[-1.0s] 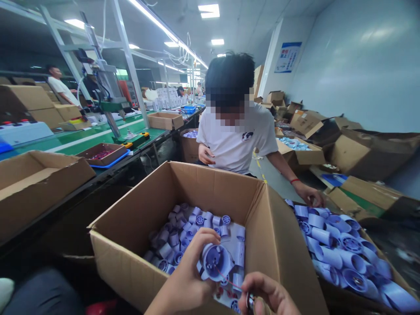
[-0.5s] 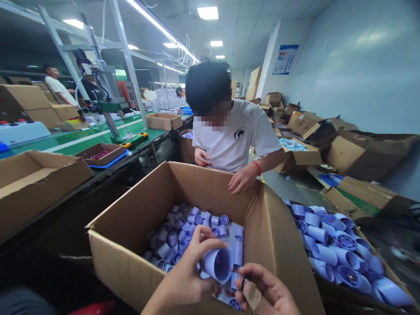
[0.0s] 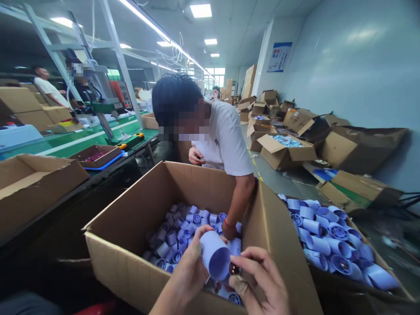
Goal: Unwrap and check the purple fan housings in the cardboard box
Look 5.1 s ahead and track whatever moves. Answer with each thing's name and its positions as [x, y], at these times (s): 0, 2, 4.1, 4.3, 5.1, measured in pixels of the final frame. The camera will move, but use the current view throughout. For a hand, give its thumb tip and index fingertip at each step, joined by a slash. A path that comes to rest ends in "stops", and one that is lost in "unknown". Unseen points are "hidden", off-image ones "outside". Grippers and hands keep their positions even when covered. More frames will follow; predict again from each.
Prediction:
purple fan housing: [215, 255] [222, 243] hidden hidden hidden
left hand: [198, 239]/[211, 231] [227, 226]/[223, 234] [193, 235]/[196, 231] [203, 235]/[204, 234] [221, 207]/[218, 221]
right hand: [236, 279]/[231, 264] [234, 253]/[224, 241] unknown

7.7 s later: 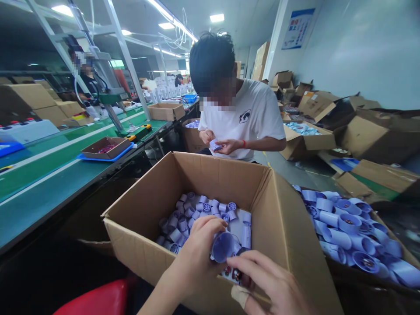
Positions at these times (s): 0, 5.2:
left hand: [218, 254]/[226, 233] [223, 271]/[231, 270]

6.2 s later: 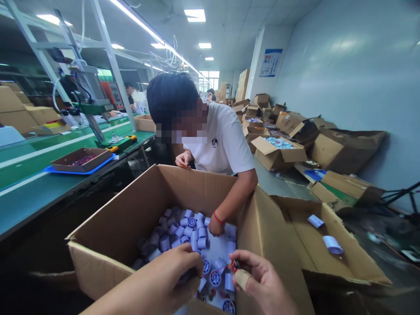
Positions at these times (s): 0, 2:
purple fan housing: [186, 278] [197, 257]
left hand: [194, 282]/[201, 292] [198, 260]/[192, 240]

